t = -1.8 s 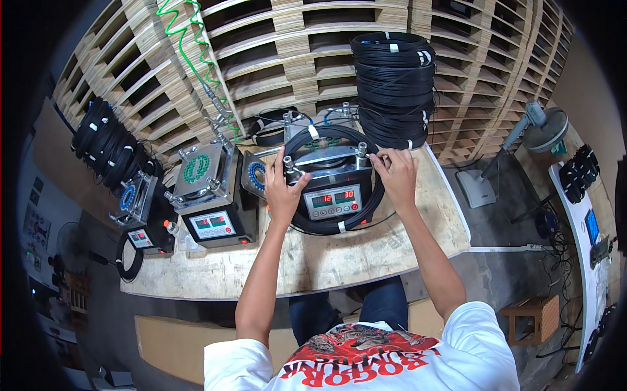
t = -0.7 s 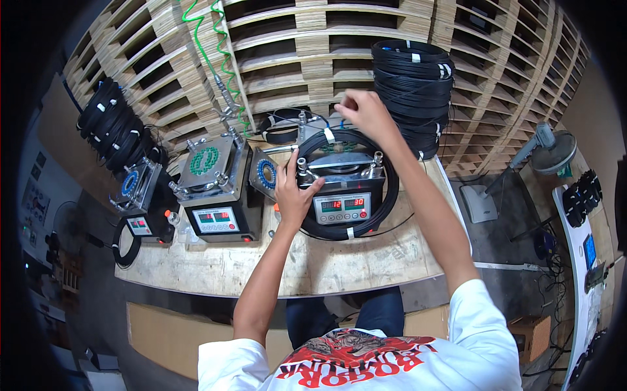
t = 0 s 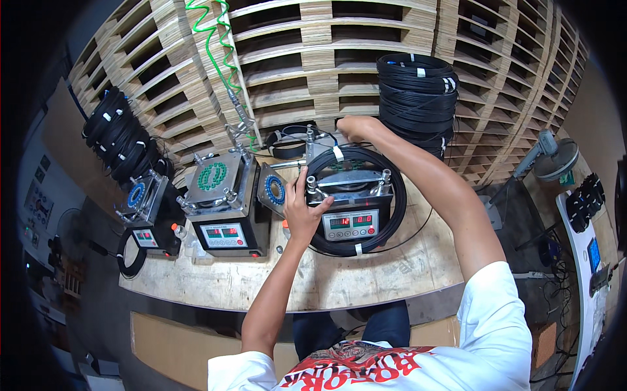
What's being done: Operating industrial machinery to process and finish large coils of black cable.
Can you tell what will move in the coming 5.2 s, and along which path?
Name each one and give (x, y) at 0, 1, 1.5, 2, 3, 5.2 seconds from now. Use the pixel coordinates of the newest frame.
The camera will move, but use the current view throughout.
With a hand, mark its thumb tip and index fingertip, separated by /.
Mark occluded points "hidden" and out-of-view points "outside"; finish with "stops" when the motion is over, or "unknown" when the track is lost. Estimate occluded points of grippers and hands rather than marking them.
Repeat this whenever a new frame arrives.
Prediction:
black cable coil with blue connectors: (353, 200) (342, 201) (344, 200) (348, 201) (347, 198) (354, 297)
left hand: (335, 196)/(306, 168) (326, 142)/(331, 141) (331, 143)/(330, 140) (287, 122)/(291, 133) (307, 212)/(288, 201) (304, 200)/(312, 195)
right hand: (352, 140)/(348, 137) (358, 134)/(364, 130) (358, 134)/(364, 130) (381, 118)/(382, 118) (394, 188)/(398, 176) (402, 183)/(395, 183)

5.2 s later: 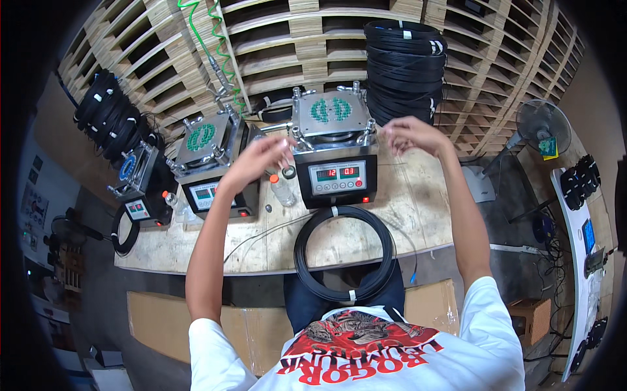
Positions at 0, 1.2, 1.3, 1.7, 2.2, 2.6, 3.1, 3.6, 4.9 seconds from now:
square metal fixture plate with green sockets: (331, 111) (317, 91) (311, 93) (305, 82) (295, 81) stops
metal spray gun with green hose: (223, 83) (223, 83) (223, 83) (223, 83) (223, 83) (223, 83) (223, 77) (219, 78) (345, 104)
left hand: (290, 148)/(298, 145) (298, 114)/(295, 114) (297, 114)/(296, 113) (292, 111)/(293, 110) (294, 112)/(293, 113) (282, 106)/(279, 104) (236, 73)/(239, 69) (223, 53)/(225, 54) (272, 93)/(270, 82)
right hand: (389, 134)/(383, 136) (332, 68)/(342, 80) (329, 69)/(338, 78) (354, 82)/(355, 79) (359, 92)/(359, 88) (358, 90)/(358, 87) (364, 88)/(363, 86) (357, 92)/(358, 86) (337, 103)/(330, 99)

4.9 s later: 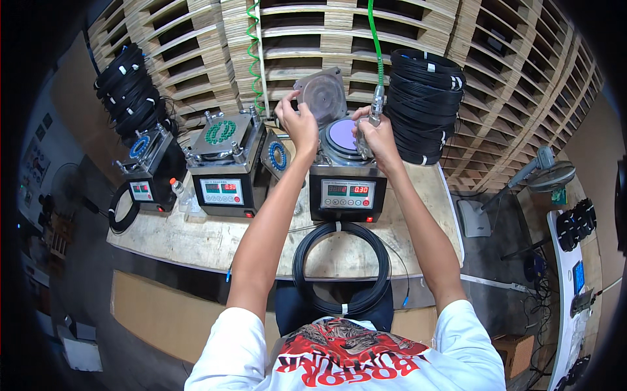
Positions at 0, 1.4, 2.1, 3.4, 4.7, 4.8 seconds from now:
purple polishing film disc: (346, 134) (346, 134) (346, 134) (358, 137) (327, 109) (324, 108)
metal spray gun with green hose: (369, 127) (376, 118) (351, 98) (409, 130) (390, 126) (383, 132)
left hand: (299, 104)/(299, 93) (310, 124)/(292, 105) (313, 126)/(296, 102) (339, 148)/(360, 131) (340, 140)/(343, 104) (340, 140)/(340, 103)
right hand: (359, 124)/(352, 119) (369, 118)/(364, 114) (344, 90)/(342, 88) (399, 123)/(397, 118) (378, 124)/(377, 120) (371, 127)/(371, 122)

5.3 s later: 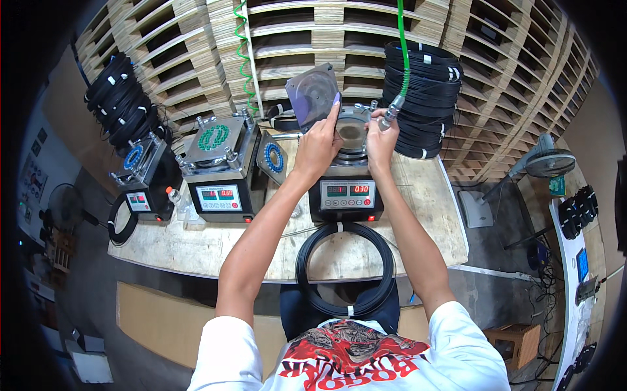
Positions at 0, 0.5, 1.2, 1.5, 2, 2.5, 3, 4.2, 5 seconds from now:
purple polishing film disc: (319, 106) (348, 136) stops
metal spray gun with green hose: (384, 121) (411, 110) (406, 104) (362, 115) (228, 83) (225, 86) (240, 100) stops
clear bottle with orange cap: (296, 209) (296, 209) (296, 209) (296, 209) (296, 209) (296, 209) (296, 209) (370, 99) (360, 130)
left hand: (338, 141)/(338, 103) (339, 154)/(354, 144) (342, 141)/(352, 132) (336, 84)/(343, 77) (238, 53)/(240, 45) (228, 63)/(228, 60) (267, 153)/(268, 145) (369, 105)/(351, 81) (310, 116)/(300, 106)
right hand: (372, 119)/(372, 114) (398, 100)/(400, 92) (385, 98)/(381, 93) (345, 110)/(335, 110) (368, 120)/(363, 111) (372, 123)/(365, 114) (373, 117)/(367, 111) (353, 114)/(361, 89) (373, 126)/(357, 122)

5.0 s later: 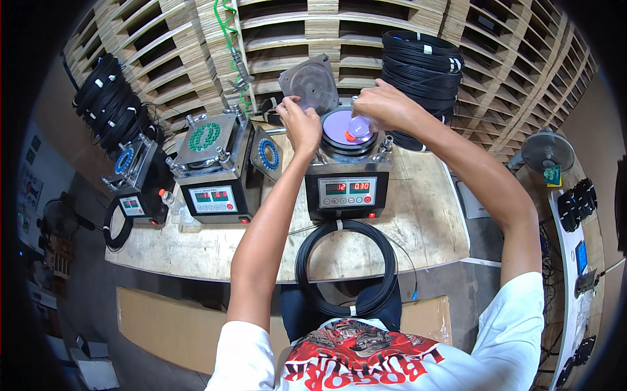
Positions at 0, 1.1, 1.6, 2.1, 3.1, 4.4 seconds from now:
square metal fixture plate with green sockets: (310, 86) (306, 88) (305, 89) (305, 89) (307, 90) (346, 103)
clear bottle with orange cap: (361, 126) (358, 126) (348, 94) (266, 153) (281, 199) (281, 199)
left hand: (306, 110)/(295, 100) (300, 114)/(289, 102) (349, 98)/(340, 82) (279, 146)/(256, 142) (293, 114)/(282, 101) (311, 109)/(310, 100)
right hand: (373, 120)/(356, 116) (374, 135)/(359, 114) (343, 107)/(346, 77) (366, 106)/(363, 93) (374, 108)/(367, 99) (375, 103)/(375, 92)

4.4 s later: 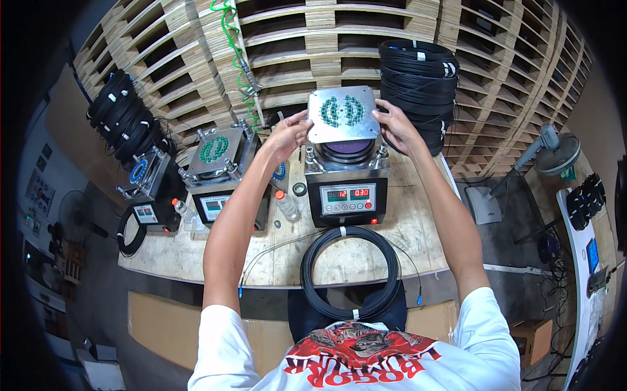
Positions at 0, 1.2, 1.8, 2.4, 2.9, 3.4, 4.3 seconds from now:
square metal fixture plate with green sockets: (343, 113) (345, 133) stops
left hand: (312, 121)/(312, 112) (308, 141)/(306, 131) (314, 146)/(300, 126) (292, 93)/(306, 98) (285, 120)/(290, 116) (301, 227)/(303, 222) (314, 251)/(305, 236)
right hand: (372, 112)/(372, 102) (382, 137)/(380, 127) (376, 142)/(378, 125) (368, 92)/(361, 98) (388, 114)/(381, 114) (388, 235)/(383, 232) (373, 242)/(381, 224)

